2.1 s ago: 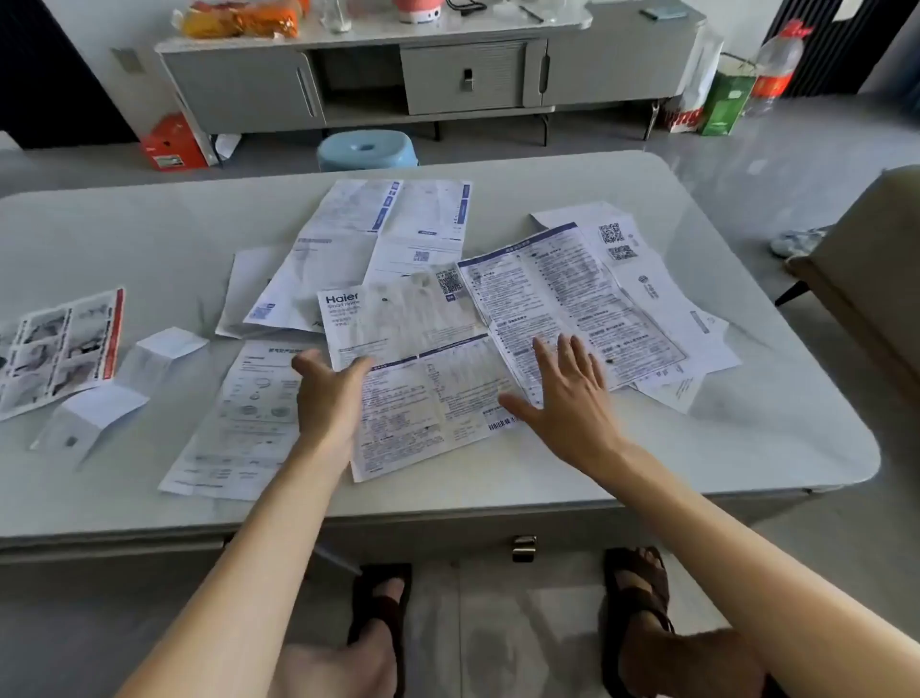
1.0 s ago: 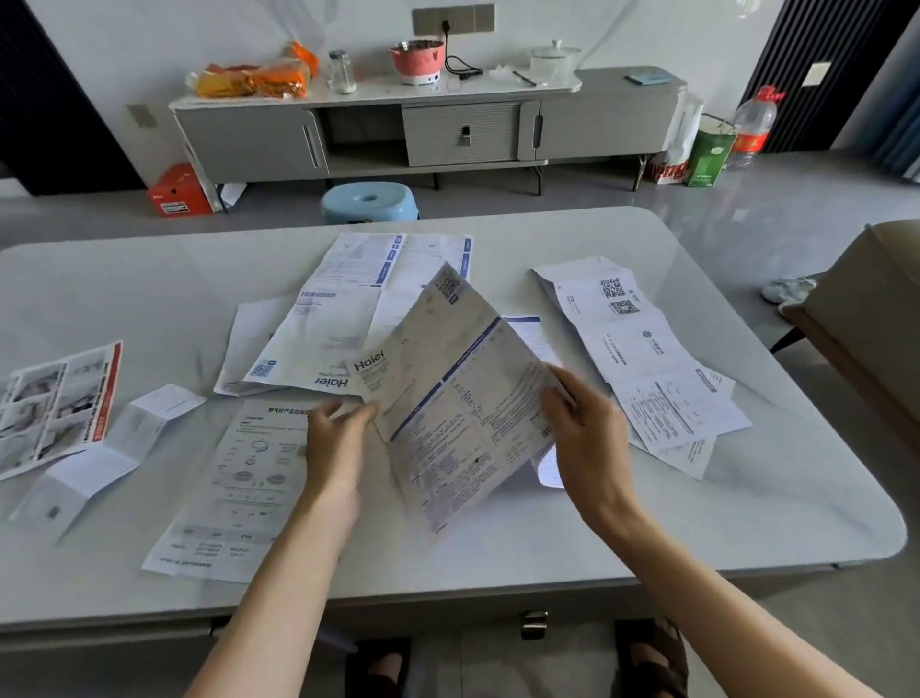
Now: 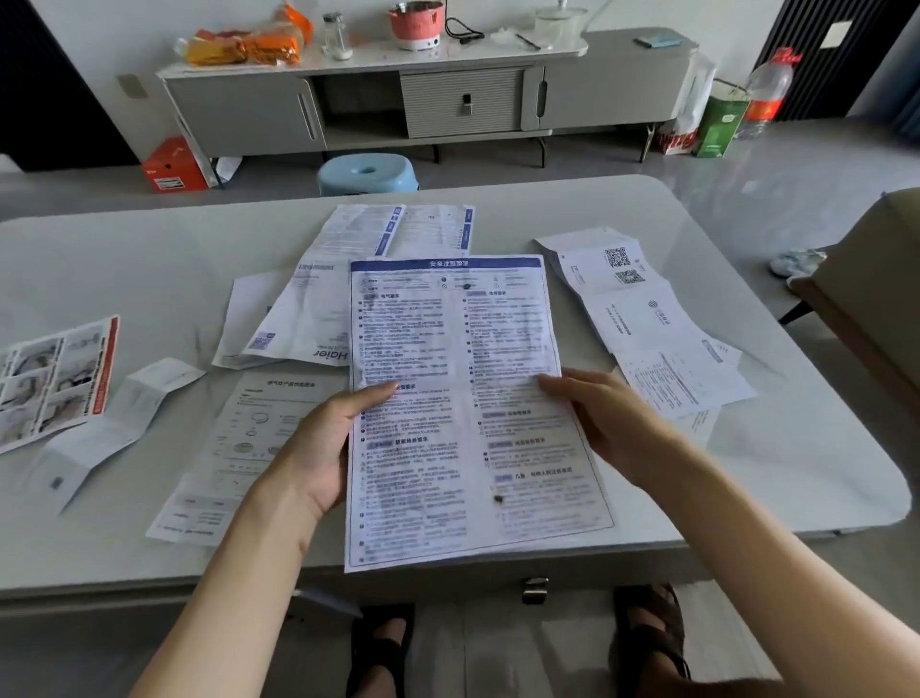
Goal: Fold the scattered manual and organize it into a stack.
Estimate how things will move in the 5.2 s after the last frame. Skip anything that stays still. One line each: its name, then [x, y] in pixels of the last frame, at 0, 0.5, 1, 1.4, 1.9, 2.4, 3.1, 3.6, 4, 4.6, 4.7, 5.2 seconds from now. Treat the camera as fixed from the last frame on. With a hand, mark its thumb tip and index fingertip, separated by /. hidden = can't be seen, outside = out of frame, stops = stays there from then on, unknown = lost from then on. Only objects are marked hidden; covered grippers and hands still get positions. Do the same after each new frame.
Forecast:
stained Haier manual: [463, 403] [476, 402] [500, 460] [490, 397] [521, 438] [486, 445] stops
white Haier manual with barcode: [338, 266] [338, 266] [338, 266] [338, 266] [338, 266] [338, 266] [262, 283] [169, 261] [207, 314] [64, 255] outside hidden
left hand: [401, 393]/[420, 390] [390, 416]/[396, 392] [425, 420]/[421, 416] [419, 405]/[421, 395] [397, 383]/[395, 380] [336, 372]/[335, 374] [343, 375]/[344, 376] [326, 334]/[353, 350] [326, 367]/[330, 353] [302, 361]/[313, 345] [300, 359]/[310, 344] [316, 330]/[334, 316]
right hand: [542, 382]/[528, 383] [561, 395]/[544, 385] [564, 362]/[543, 354] [537, 388]/[531, 381] [571, 413]/[596, 355] [408, 363]/[416, 338] [418, 352]/[427, 337] [416, 328]/[424, 325] [489, 363]/[495, 360] [478, 242]/[455, 245] [486, 254]/[458, 252] [544, 297]/[481, 328]

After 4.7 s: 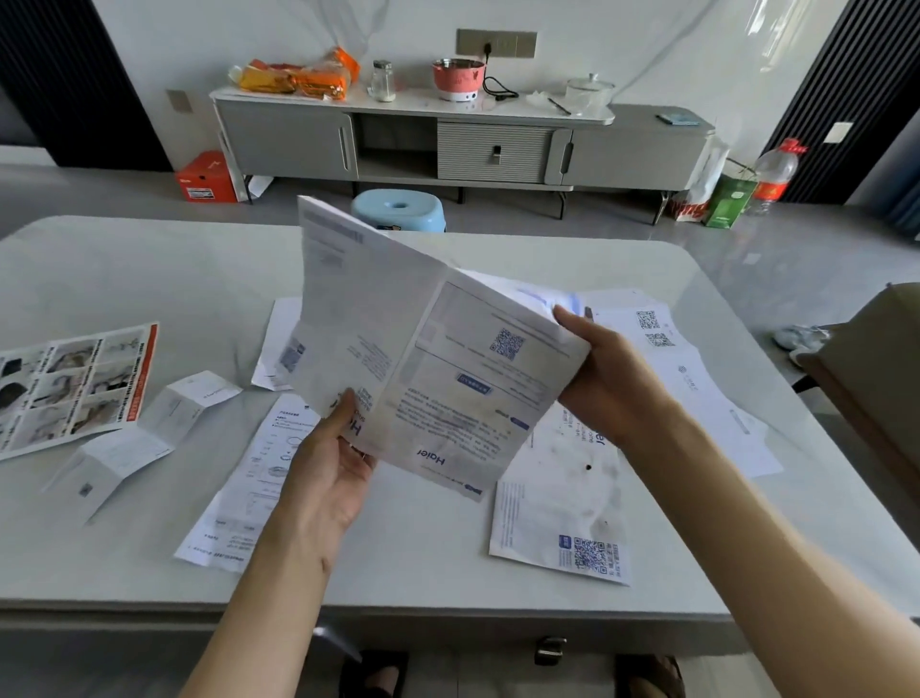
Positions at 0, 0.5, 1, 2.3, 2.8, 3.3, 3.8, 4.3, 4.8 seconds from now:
white Haier manual with barcode: [420, 353] [452, 361] [516, 424] [513, 421] [536, 374] [444, 416] [471, 431] [519, 466] [523, 474]
left hand: [355, 391]/[363, 376] [377, 366]/[390, 352] [408, 367]/[427, 372] [437, 380]/[424, 383] [414, 363]/[416, 374] [424, 409]/[423, 377] [444, 425]/[444, 387] [470, 472]/[453, 420] [473, 485]/[465, 445]
right hand: [552, 314]/[523, 308] [606, 360]/[538, 382] [602, 370]/[573, 383] [593, 398]/[599, 387] [590, 394]/[581, 412] [548, 494]/[565, 419] [545, 440]/[541, 418] [557, 471]/[565, 442] [565, 476]/[575, 432]

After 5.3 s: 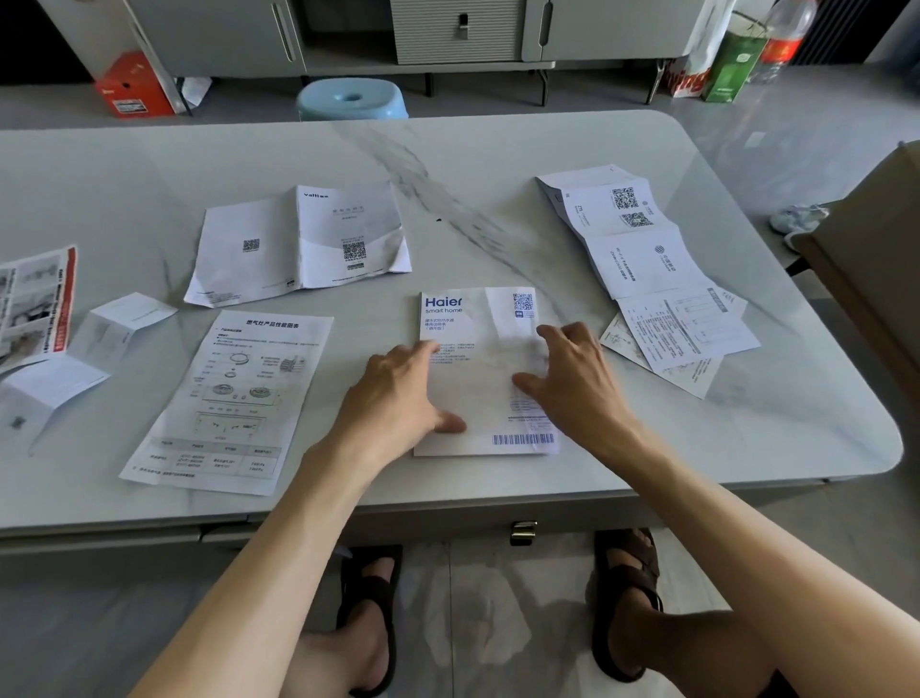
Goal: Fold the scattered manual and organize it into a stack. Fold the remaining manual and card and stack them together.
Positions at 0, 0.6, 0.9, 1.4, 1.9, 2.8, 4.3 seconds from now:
white Haier manual with barcode: [484, 370] [482, 371] [484, 371] [482, 374] [483, 375] [480, 376] [467, 400]
red-edged photo leaflet: [33, 308] [33, 308] [33, 308] [33, 308] [33, 308] [33, 308] outside
left hand: [466, 432]/[436, 347] [470, 456]/[451, 381] [464, 453]/[449, 379] [462, 455]/[446, 392] [465, 465]/[449, 382] [464, 454]/[442, 390] outside
right hand: [515, 375]/[540, 328] [498, 395]/[521, 364] [493, 343]/[514, 292] [475, 328]/[481, 284] [471, 328]/[477, 284] [483, 330]/[496, 286] [273, 390]/[271, 348]

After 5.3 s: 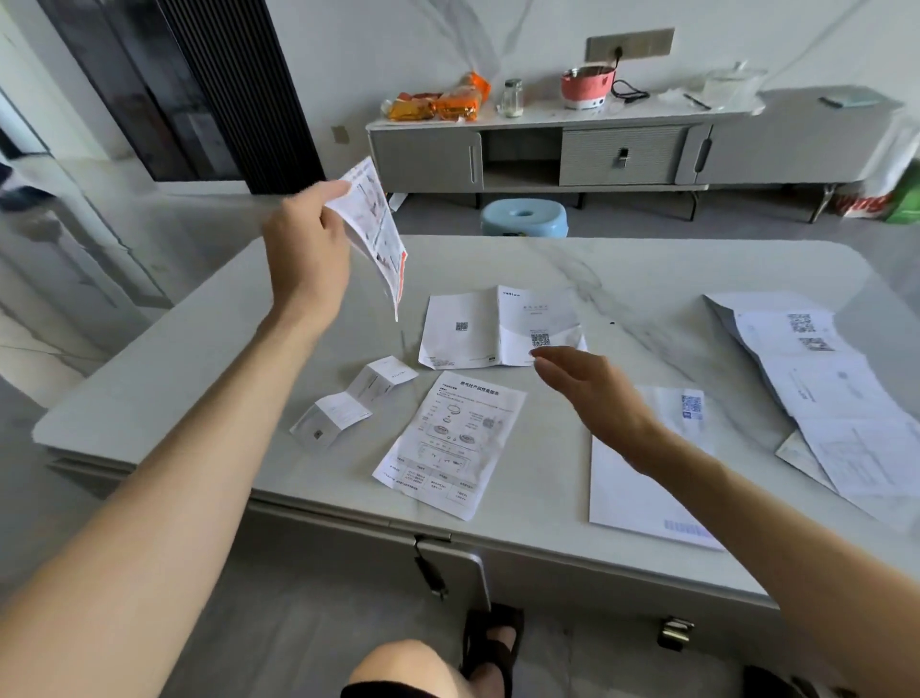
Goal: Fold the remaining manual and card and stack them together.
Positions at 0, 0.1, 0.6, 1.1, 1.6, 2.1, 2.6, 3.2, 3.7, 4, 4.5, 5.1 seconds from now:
red-edged photo leaflet: [374, 230] [429, 231] [657, 399] [670, 393] [677, 435] [657, 456] [651, 459] [649, 459] [649, 460] [641, 456] stops
single white diagram sheet: [451, 440] [451, 440] [451, 440] [451, 440] [451, 440] [451, 440] [451, 440] [451, 440] [451, 440] [462, 442] [479, 451] [637, 427]
left hand: [313, 220]/[339, 184] [381, 241]/[408, 200] [573, 385]/[600, 376] [613, 391]/[617, 380] [608, 431]/[603, 406] [604, 450]/[597, 423] [601, 456]/[595, 434] [600, 460]/[609, 432] [559, 418]/[542, 389] [462, 437]/[396, 415] [454, 425]/[436, 430] [599, 414]/[593, 411]
right hand: [538, 364]/[528, 359] [575, 357]/[559, 361] [703, 413]/[685, 402] [722, 408]/[714, 397] [741, 421]/[705, 422] [699, 459]/[699, 432] [703, 467]/[697, 432] [663, 474]/[685, 440] [664, 468]/[683, 426] [638, 466]/[652, 418] [636, 465]/[648, 423] [697, 435]/[686, 439]

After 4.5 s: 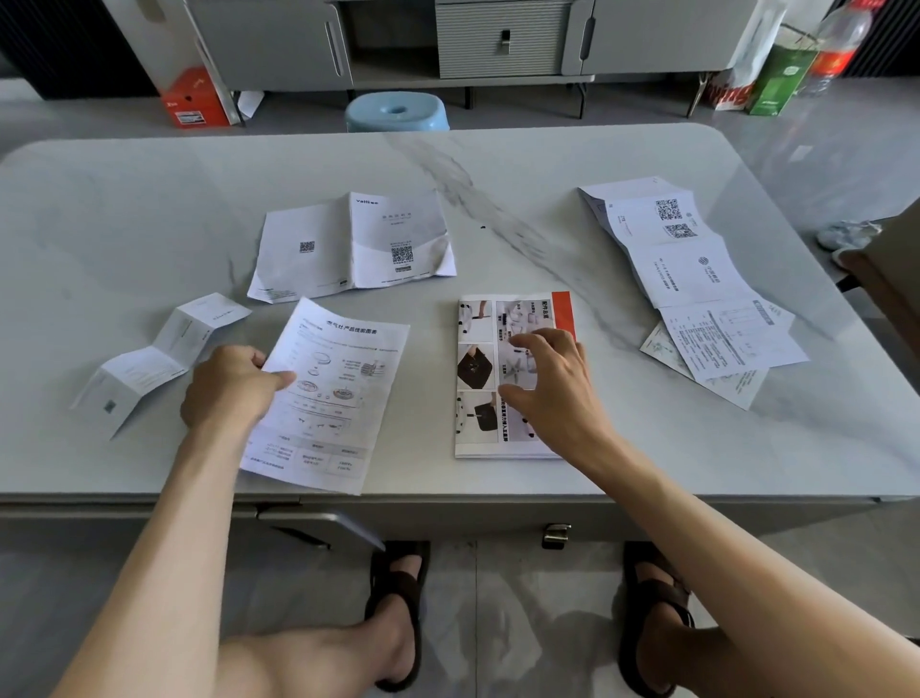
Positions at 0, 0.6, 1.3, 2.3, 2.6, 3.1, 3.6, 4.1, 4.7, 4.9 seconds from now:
single white diagram sheet: [328, 394] [497, 341] [524, 375] [518, 395] [518, 395] [518, 395] [518, 395] [518, 395] hidden hidden
white Vatti manual with QR code: [351, 245] [351, 245] [351, 245] [347, 243] [344, 238] [376, 149] [507, 200] [506, 278] [528, 365] [529, 369]
left hand: [293, 369]/[269, 377] [456, 332]/[450, 329] [479, 380]/[457, 351] [306, 296]/[309, 294] [299, 294]/[301, 293] [291, 256]/[290, 248] [450, 235]/[432, 206] [455, 281]/[464, 261] [469, 352]/[461, 324] [469, 358]/[459, 328]
right hand: [502, 382]/[514, 335] [560, 341]/[549, 346] [575, 361]/[585, 340] [406, 255]/[441, 239] [412, 256]/[432, 241] [444, 171]/[442, 161] [557, 261]/[548, 253] [557, 334]/[560, 295] [559, 415]/[576, 350] [562, 417]/[575, 354]

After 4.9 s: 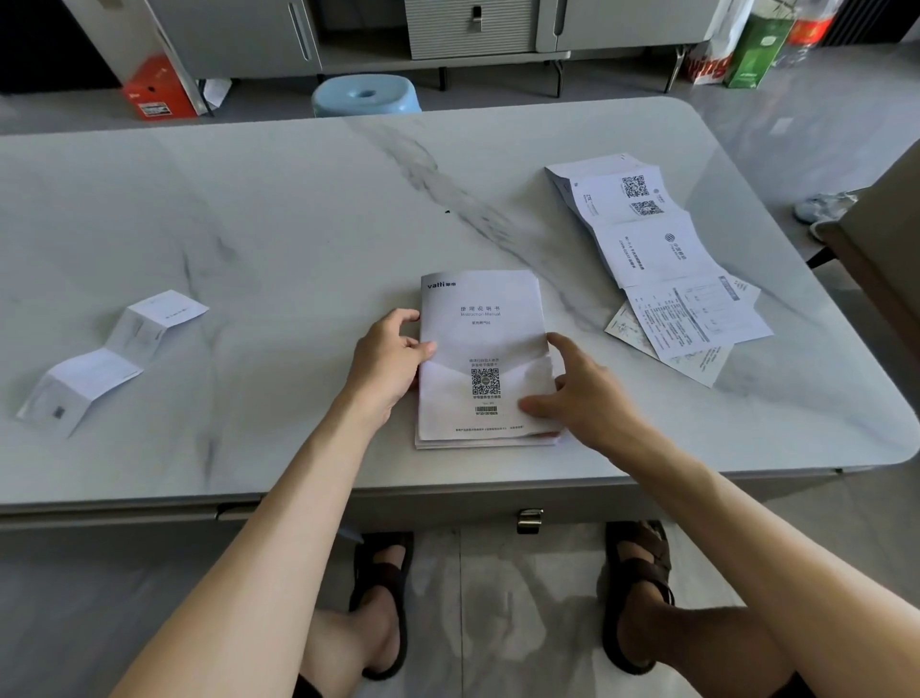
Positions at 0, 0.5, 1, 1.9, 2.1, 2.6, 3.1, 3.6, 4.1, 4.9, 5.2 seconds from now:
white Vatti manual with QR code: [484, 355] [482, 361] [486, 360] [487, 361] [463, 367] stops
long accordion-fold manual: [655, 248] [655, 248] [655, 248] [655, 248] [655, 248] [647, 226] [534, 225] [520, 227] [483, 305] [474, 317] [482, 318]
left hand: [432, 347]/[421, 317] [429, 348]/[420, 311] [475, 382]/[453, 314] [487, 397]/[459, 325] [482, 374]/[453, 314] [438, 304]/[431, 289] [460, 292]/[393, 222] [469, 268]/[394, 226] [350, 234]/[390, 246] [264, 290]/[271, 283] [272, 306]/[269, 291]
right hand: [525, 403]/[538, 338] [514, 406]/[539, 334] [513, 413]/[526, 345] [523, 390]/[536, 323] [594, 299]/[625, 251] [648, 255]/[636, 262] [545, 156]/[522, 167] outside [452, 182]/[439, 165] [582, 310]/[596, 292] [622, 333]/[628, 331]

